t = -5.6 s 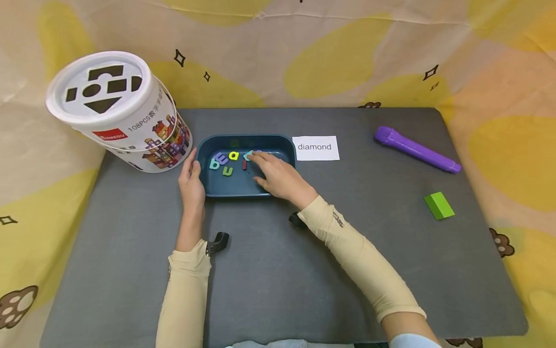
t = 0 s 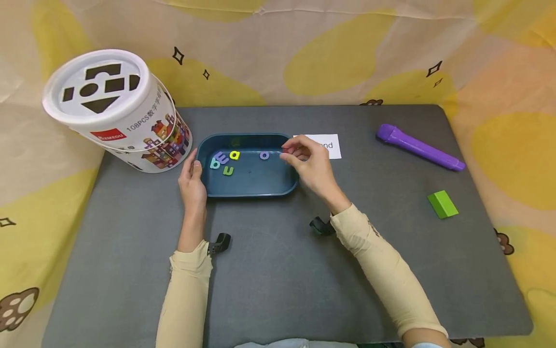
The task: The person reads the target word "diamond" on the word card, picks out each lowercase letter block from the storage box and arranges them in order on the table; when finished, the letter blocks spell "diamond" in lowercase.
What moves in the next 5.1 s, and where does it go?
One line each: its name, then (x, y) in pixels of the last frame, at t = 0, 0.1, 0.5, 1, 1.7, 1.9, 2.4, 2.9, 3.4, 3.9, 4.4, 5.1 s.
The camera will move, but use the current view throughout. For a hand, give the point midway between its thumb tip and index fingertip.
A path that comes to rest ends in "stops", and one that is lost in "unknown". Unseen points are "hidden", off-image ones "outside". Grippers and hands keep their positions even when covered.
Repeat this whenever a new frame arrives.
red letter i: (285, 150) (297, 156) (323, 157) (318, 174) stops
purple letter m: (222, 158) (222, 158) (222, 158) (222, 158) (222, 158) (222, 158) (222, 158) (222, 158) (230, 162) (246, 173) (265, 164) (327, 158)
right hand: (278, 153) (291, 151) (317, 159) (315, 173) (315, 167) (308, 156) (249, 173) (228, 169) (228, 170) (243, 176) (262, 167) (321, 159)

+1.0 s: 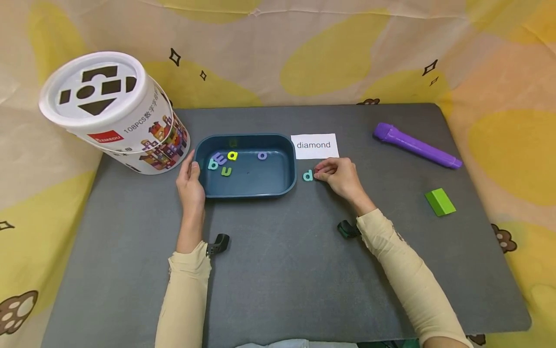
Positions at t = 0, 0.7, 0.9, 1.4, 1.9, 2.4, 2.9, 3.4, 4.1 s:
purple letter m: (219, 159) (219, 159) (219, 159) (219, 159) (219, 159) (227, 163) (243, 174) (263, 164) (324, 157)
right hand: (312, 173) (313, 167) (306, 156) (247, 174) (225, 170) (226, 171) (241, 177) (259, 167) (318, 158)

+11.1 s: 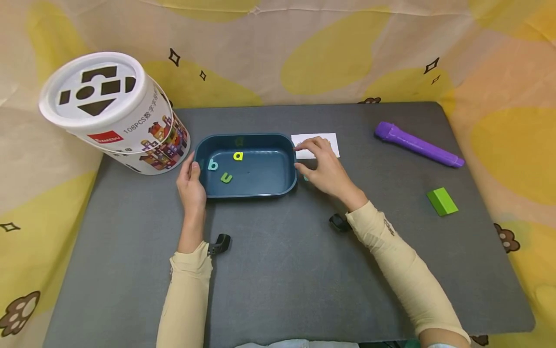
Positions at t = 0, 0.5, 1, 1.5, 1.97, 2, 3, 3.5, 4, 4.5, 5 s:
yellow letter a: (238, 156) (238, 156) (243, 160) (247, 165) (256, 162) (258, 161) (318, 168) (325, 170) stops
right hand: (292, 159) (232, 167) (228, 170) (240, 164) (250, 162) (251, 160) (313, 169) (320, 172) (320, 173) (271, 161) (226, 177)

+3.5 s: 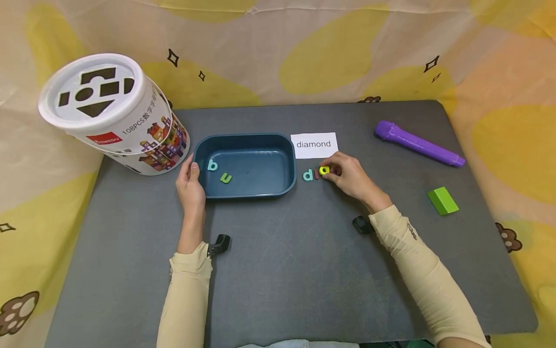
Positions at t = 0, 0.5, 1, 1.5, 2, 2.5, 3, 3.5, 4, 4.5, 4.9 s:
green letter n: (226, 178) (226, 178) (226, 178) (226, 178) (226, 178) (233, 176) (283, 151) (361, 150) (366, 168) stops
right hand: (319, 172) (319, 173) (270, 161) (225, 177) (218, 179) (226, 179) (276, 154) (355, 152) (361, 168) (361, 170) (356, 155)

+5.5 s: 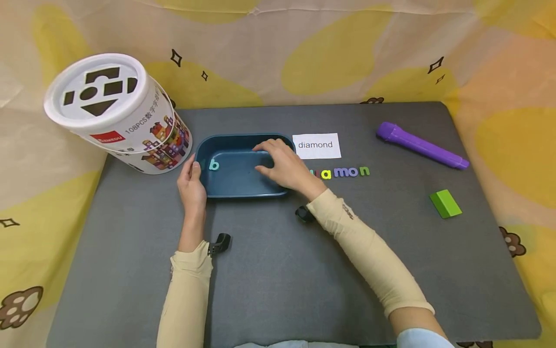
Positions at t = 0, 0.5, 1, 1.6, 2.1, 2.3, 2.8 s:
teal letter d: (214, 164) (212, 166) (231, 170) (253, 176) (301, 147) (338, 143) (376, 166)
right hand: (252, 159) (212, 172) (219, 177) (244, 179) (295, 148) (332, 144) (371, 164)

